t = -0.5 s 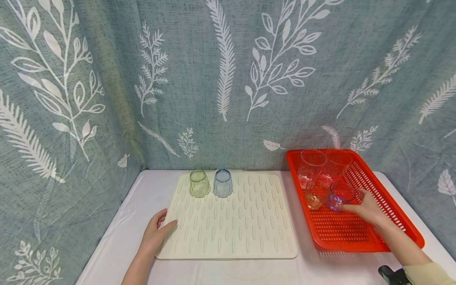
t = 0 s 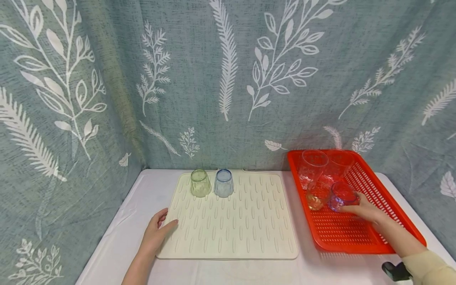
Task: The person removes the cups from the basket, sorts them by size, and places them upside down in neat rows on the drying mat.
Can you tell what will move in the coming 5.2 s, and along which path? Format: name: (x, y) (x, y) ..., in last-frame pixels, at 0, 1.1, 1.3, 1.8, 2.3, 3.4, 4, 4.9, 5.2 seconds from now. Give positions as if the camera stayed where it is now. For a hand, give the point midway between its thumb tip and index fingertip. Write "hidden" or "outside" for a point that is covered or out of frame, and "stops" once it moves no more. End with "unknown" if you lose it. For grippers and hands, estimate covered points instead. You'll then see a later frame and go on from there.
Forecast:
small blue glass: (341, 197) (341, 197) (342, 197) (348, 192) (353, 183) (316, 186) (286, 194) (263, 212) (261, 214)
right hand: (334, 197) (331, 196) (331, 196) (336, 189) (340, 181) (303, 183) (274, 194) (252, 209) (251, 211)

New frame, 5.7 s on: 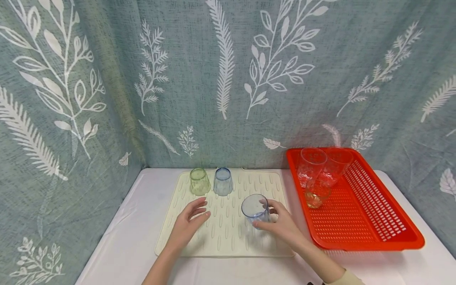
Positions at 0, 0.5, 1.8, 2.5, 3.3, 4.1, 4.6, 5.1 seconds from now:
small blue glass: (256, 211) (250, 215) (245, 215) (243, 213) (245, 205) (250, 189) (248, 187) (248, 183)
left hand: (200, 202) (225, 207) (224, 206) (222, 205) (193, 203) (160, 211) (164, 213) (164, 213)
right hand: (247, 210) (238, 215) (239, 208) (240, 209) (241, 201) (246, 185) (244, 181) (242, 177)

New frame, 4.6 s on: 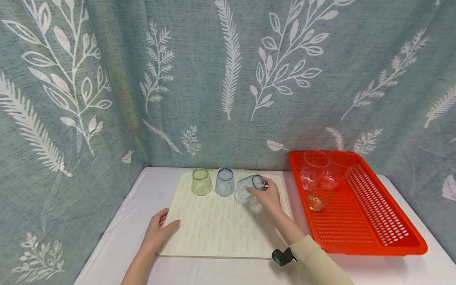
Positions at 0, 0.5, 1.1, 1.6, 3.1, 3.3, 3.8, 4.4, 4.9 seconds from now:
right hand: (246, 182) (244, 178) (240, 176) (239, 176) (277, 178) (291, 179) (312, 184) (320, 188) (321, 191)

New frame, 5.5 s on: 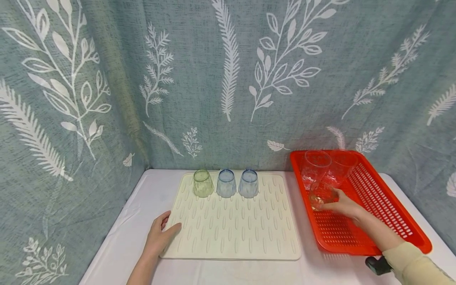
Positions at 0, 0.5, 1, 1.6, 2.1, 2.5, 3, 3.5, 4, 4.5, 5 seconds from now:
small yellow-green glass: (321, 196) (321, 196) (322, 196) (325, 190) (330, 184) (329, 179) (316, 182) (292, 191) (274, 203) (268, 209) (267, 209)
right hand: (312, 195) (309, 197) (309, 196) (312, 190) (316, 182) (314, 179) (301, 181) (279, 192) (261, 202) (256, 208) (256, 209)

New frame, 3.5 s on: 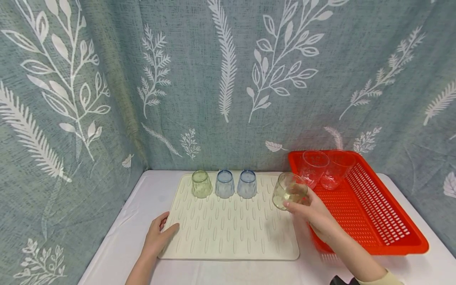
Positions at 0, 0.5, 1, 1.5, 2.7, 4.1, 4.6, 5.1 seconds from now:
small yellow-green glass: (289, 192) (272, 203) (265, 210) (265, 210) (254, 217) (250, 213) (249, 214) (252, 209)
left hand: (166, 215) (166, 216) (166, 216) (167, 212) (238, 207) (227, 205) (226, 205) (201, 206)
right hand: (276, 193) (259, 202) (254, 208) (254, 209) (245, 216) (247, 207) (246, 209) (250, 205)

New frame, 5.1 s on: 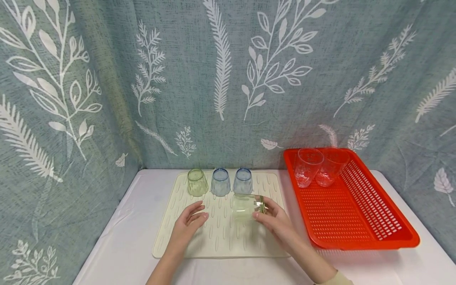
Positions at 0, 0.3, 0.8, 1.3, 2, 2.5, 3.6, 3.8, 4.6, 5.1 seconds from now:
small yellow-green glass: (248, 207) (253, 202) (266, 194) (267, 189) (269, 186) (267, 184) stops
left hand: (197, 204) (175, 204) (156, 210) (159, 215) stops
right hand: (245, 203) (250, 198) (257, 190) (260, 184) (263, 180) (258, 178) (257, 176) (256, 173) (269, 162) (296, 149)

